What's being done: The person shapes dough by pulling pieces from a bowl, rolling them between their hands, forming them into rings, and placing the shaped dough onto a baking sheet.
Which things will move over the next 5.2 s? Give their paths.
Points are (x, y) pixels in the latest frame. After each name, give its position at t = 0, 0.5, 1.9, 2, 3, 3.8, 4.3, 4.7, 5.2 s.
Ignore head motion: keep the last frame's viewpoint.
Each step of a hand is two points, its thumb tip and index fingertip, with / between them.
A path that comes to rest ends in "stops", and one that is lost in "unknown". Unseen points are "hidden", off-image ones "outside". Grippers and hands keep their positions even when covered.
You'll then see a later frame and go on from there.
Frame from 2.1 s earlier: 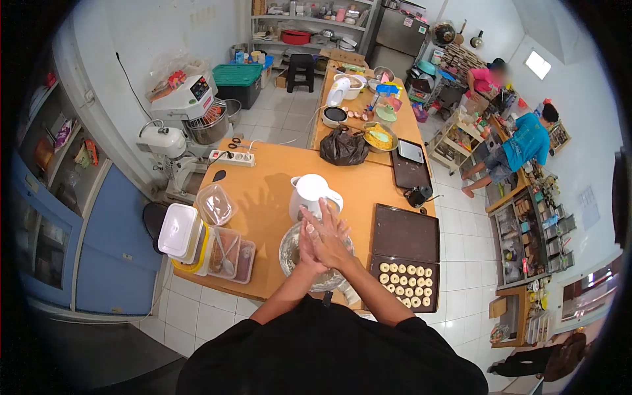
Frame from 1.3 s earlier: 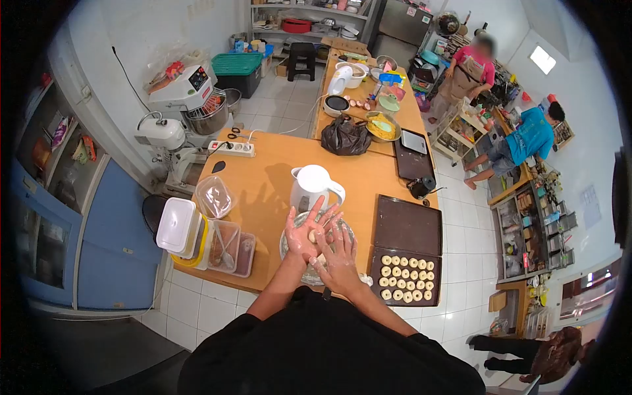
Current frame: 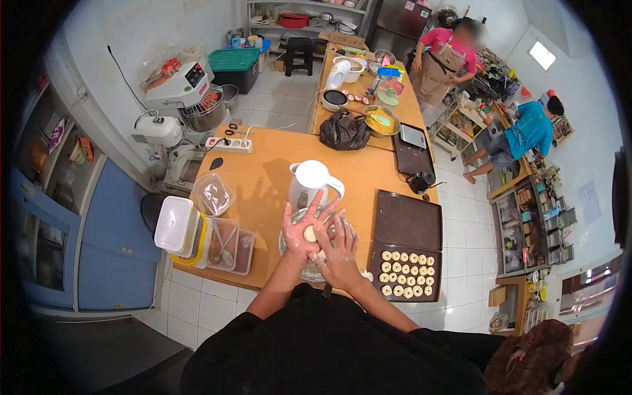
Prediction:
right hand: (312, 253)/(317, 227) (309, 257)/(309, 234) (313, 254)/(312, 235) (313, 255)/(313, 236) (312, 252)/(319, 226) (322, 241)/(319, 219) (311, 252)/(306, 231) (312, 259)/(311, 237) (321, 259)/(318, 231)

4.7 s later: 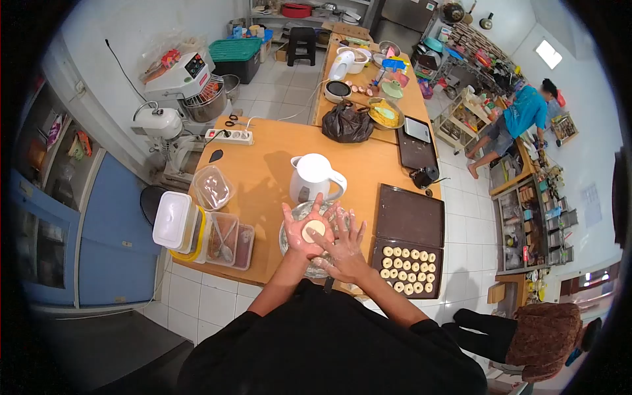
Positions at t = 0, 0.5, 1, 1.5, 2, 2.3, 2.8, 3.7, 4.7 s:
right hand: (313, 258)/(312, 234) (322, 257)/(320, 229) (324, 263)/(318, 237) (323, 270)/(317, 246) (328, 271)/(319, 247) (323, 264)/(318, 238) (319, 254)/(317, 229) (312, 252)/(310, 232) (322, 261)/(317, 241)

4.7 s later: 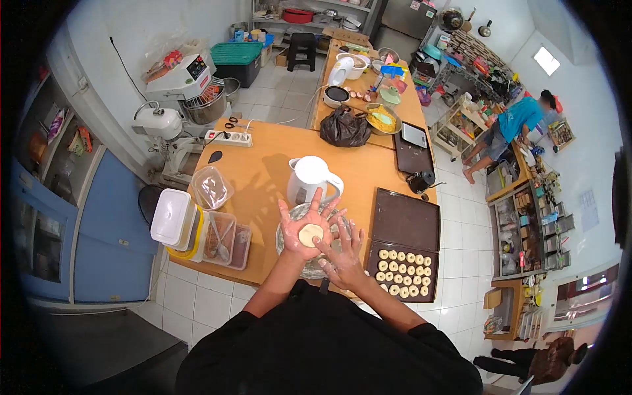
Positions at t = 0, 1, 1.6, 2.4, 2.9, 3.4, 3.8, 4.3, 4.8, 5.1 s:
left hand: (278, 199)/(322, 185) (286, 204)/(325, 197) (292, 204)/(316, 202) (286, 202)/(326, 196) (286, 206)/(325, 199) (286, 208)/(324, 202) (282, 205)/(321, 198) (284, 203)/(326, 195) (279, 206)/(317, 196) (274, 205)/(311, 194)
right hand: (318, 260)/(313, 239) (313, 252)/(313, 229) (315, 246)/(317, 238) (319, 254)/(317, 240) (308, 262)/(316, 230) (311, 258)/(311, 231) (312, 268)/(307, 244) (318, 256)/(319, 231) (309, 255)/(312, 230) (303, 259)/(306, 232)

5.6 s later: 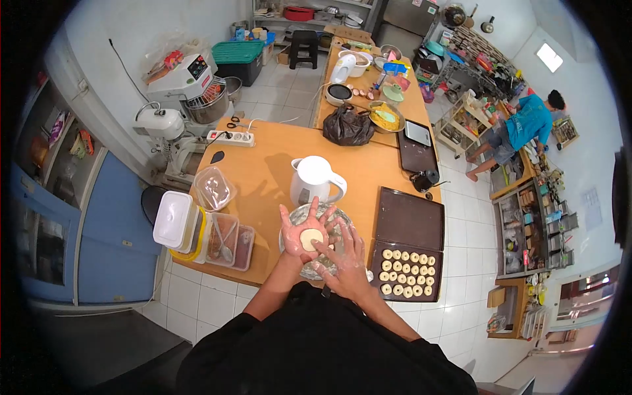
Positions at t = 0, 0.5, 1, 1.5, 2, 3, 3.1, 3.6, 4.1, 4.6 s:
small piece of pale dough: (311, 239) (314, 242) (313, 242) (317, 241) (319, 239) (323, 246) (327, 244) (332, 238) (329, 237) (333, 234)
left hand: (278, 205)/(319, 193) (280, 204)/(323, 192) (281, 208)/(322, 197) (285, 206)/(325, 197) (286, 207)/(326, 197) (291, 206)/(333, 198) (296, 205)/(335, 199) (330, 237)/(331, 234) (325, 237)/(328, 234) (324, 230)/(334, 228)
right hand: (317, 262)/(318, 239) (317, 267)/(320, 242) (310, 264)/(316, 239) (314, 262)/(320, 238) (315, 261)/(321, 238) (323, 259)/(328, 243) (326, 255)/(330, 242) (342, 230)/(331, 230) (336, 232)/(325, 227) (341, 229)/(334, 225)

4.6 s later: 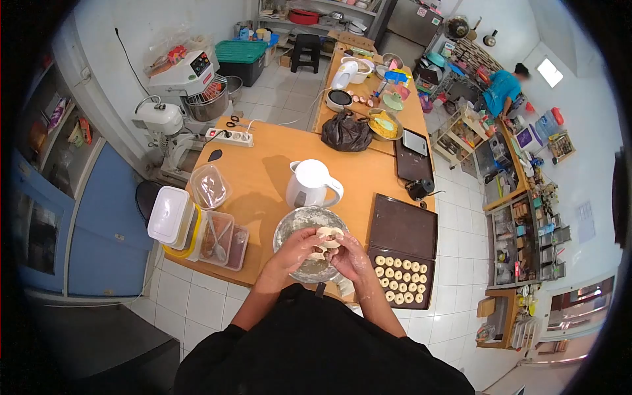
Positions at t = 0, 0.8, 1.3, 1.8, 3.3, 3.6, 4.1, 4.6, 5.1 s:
small piece of pale dough: (330, 237) (325, 239) (323, 238) (323, 240) (325, 236) (330, 234) (312, 244) stops
left hand: (321, 233)/(330, 231) (323, 240)/(329, 234) (316, 235)/(321, 234) (316, 237)/(322, 236) (315, 236)/(325, 233) (307, 225)/(324, 228) (283, 212)/(326, 207) stops
right hand: (338, 232)/(330, 228) (333, 239)/(327, 234) (327, 238)/(327, 228) (326, 237)/(326, 230) (329, 239)/(328, 225) (332, 235)/(332, 225) (322, 254)/(320, 245) (314, 258)/(315, 247) (317, 257)/(315, 243)

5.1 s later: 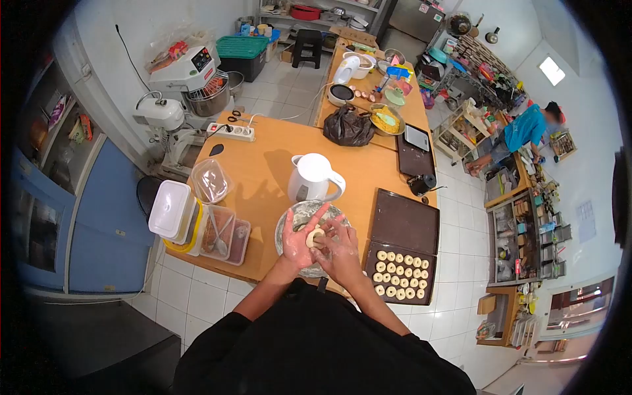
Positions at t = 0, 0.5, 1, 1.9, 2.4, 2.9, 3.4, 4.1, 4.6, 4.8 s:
small piece of pale dough: (315, 238) (315, 237) (330, 230) (329, 231) (329, 233) (328, 237) (326, 239) (328, 225) (329, 231) (328, 235)
left hand: (289, 207)/(328, 203) (287, 207)/(330, 206) (326, 232)/(327, 229) (324, 232)/(328, 228) (320, 228)/(332, 227) (320, 221)/(331, 225) (320, 222)/(329, 226) (321, 223)/(326, 222) (323, 227)/(328, 227) (324, 232)/(329, 230)
right hand: (319, 250)/(317, 236) (323, 242)/(327, 230) (335, 230)/(337, 223) (342, 222)/(333, 220) (341, 224)/(330, 219) (339, 222)/(330, 224) (332, 224)/(327, 225) (337, 222)/(334, 223) (338, 218)/(329, 220) (337, 220)/(327, 223)

